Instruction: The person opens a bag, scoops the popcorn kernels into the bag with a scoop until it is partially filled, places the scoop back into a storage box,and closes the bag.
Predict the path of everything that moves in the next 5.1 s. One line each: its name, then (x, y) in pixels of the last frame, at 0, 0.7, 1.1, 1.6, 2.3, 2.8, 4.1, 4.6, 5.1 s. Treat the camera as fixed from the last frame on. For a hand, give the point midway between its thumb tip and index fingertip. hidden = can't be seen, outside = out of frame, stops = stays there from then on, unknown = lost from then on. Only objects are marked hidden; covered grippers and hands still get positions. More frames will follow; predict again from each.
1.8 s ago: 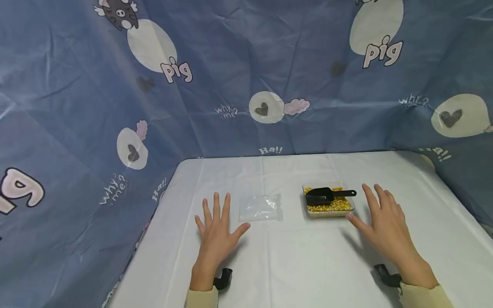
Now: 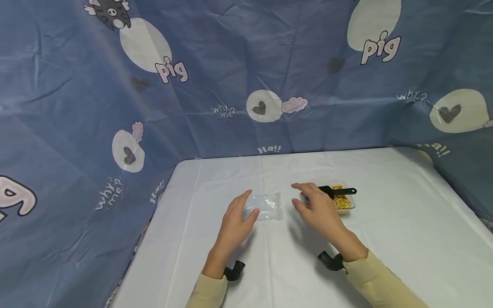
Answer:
clear plastic zip bag: (263, 206) (263, 206) (264, 207) (266, 210) (269, 211) (269, 209) (268, 214) stops
left hand: (249, 200) (255, 203) (256, 205) (258, 207) (260, 209) (263, 209) (262, 213) stops
right hand: (287, 193) (274, 205) (275, 204) (276, 206) (271, 210) (268, 212) (263, 218) stops

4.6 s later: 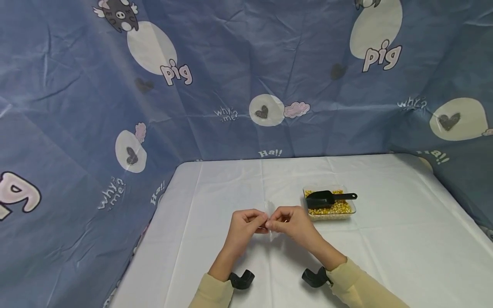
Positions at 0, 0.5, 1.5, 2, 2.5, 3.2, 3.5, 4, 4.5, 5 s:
clear plastic zip bag: (270, 216) (271, 218) (272, 217) (275, 222) (276, 224) (276, 223) (275, 225) (276, 226) (276, 220) (275, 212)
left hand: (264, 217) (263, 218) (266, 217) (268, 219) (267, 221) (262, 220) (256, 221) (248, 227) (250, 221) (257, 211)
right hand: (263, 224) (264, 224) (267, 222) (269, 221) (272, 223) (275, 221) (281, 217) (288, 220) (286, 213) (282, 209)

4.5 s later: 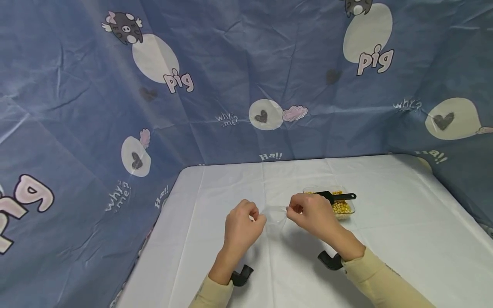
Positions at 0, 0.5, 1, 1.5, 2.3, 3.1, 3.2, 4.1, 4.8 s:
clear plastic zip bag: (275, 219) (274, 212) (273, 209) (272, 209) (273, 211) (273, 210) (274, 210) (270, 210) (264, 207)
left hand: (250, 221) (257, 211) (256, 206) (268, 205) (275, 209) (276, 207) (276, 207) (272, 206) (266, 204)
right hand: (285, 212) (281, 209) (278, 205) (279, 205) (280, 206) (282, 205) (283, 204) (301, 197) (317, 190)

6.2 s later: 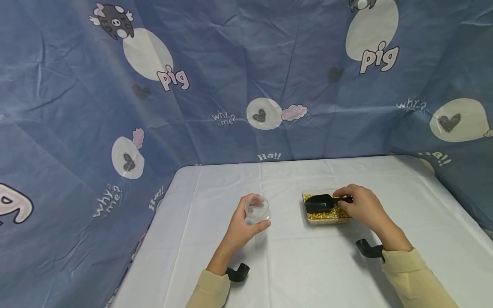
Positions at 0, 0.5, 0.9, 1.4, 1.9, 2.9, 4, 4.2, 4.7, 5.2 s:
black plastic scoop: (324, 203) (324, 203) (325, 203) (328, 203) (334, 201) (344, 199) (351, 192) (352, 194) (351, 195) (346, 197)
right hand: (331, 199) (330, 202) (331, 203) (334, 203) (340, 201) (350, 200) (355, 192) (355, 191) (353, 195) (349, 197)

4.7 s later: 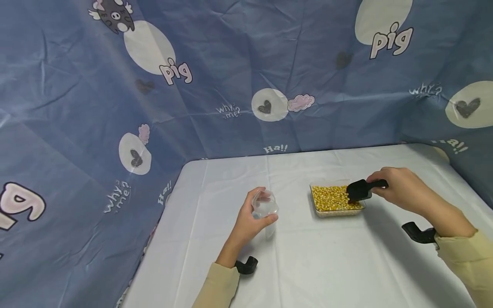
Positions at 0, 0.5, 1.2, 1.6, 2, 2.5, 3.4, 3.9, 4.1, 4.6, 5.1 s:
black plastic scoop: (362, 189) (357, 192) (348, 193) (345, 194) (343, 195) (347, 194) (350, 194) (349, 192) (350, 191) (349, 188) (345, 184)
right hand: (363, 187) (358, 189) (348, 192) (343, 190) (342, 192) (347, 191) (357, 190) (358, 190) (357, 189) (356, 186) (353, 182)

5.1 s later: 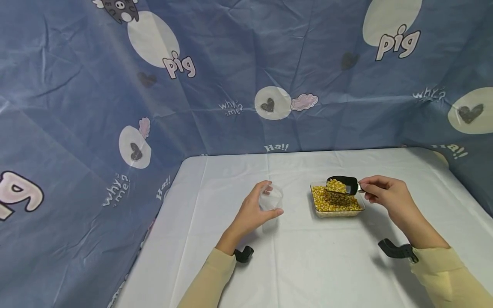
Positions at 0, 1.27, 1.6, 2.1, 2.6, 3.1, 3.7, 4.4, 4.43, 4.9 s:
clear plastic zip bag: (271, 200) (281, 200) (281, 201) (278, 202) (279, 207) stops
black plastic scoop: (347, 185) (318, 183) (311, 185) (301, 192) (295, 196) (293, 198) (291, 198) stops
left hand: (271, 195) (280, 196) (282, 197) (284, 197) (288, 201) (289, 201) (286, 199) (283, 195) stops
right hand: (354, 184) (326, 180) (319, 182) (308, 187) (301, 192) (298, 194) (295, 194) (292, 194) stops

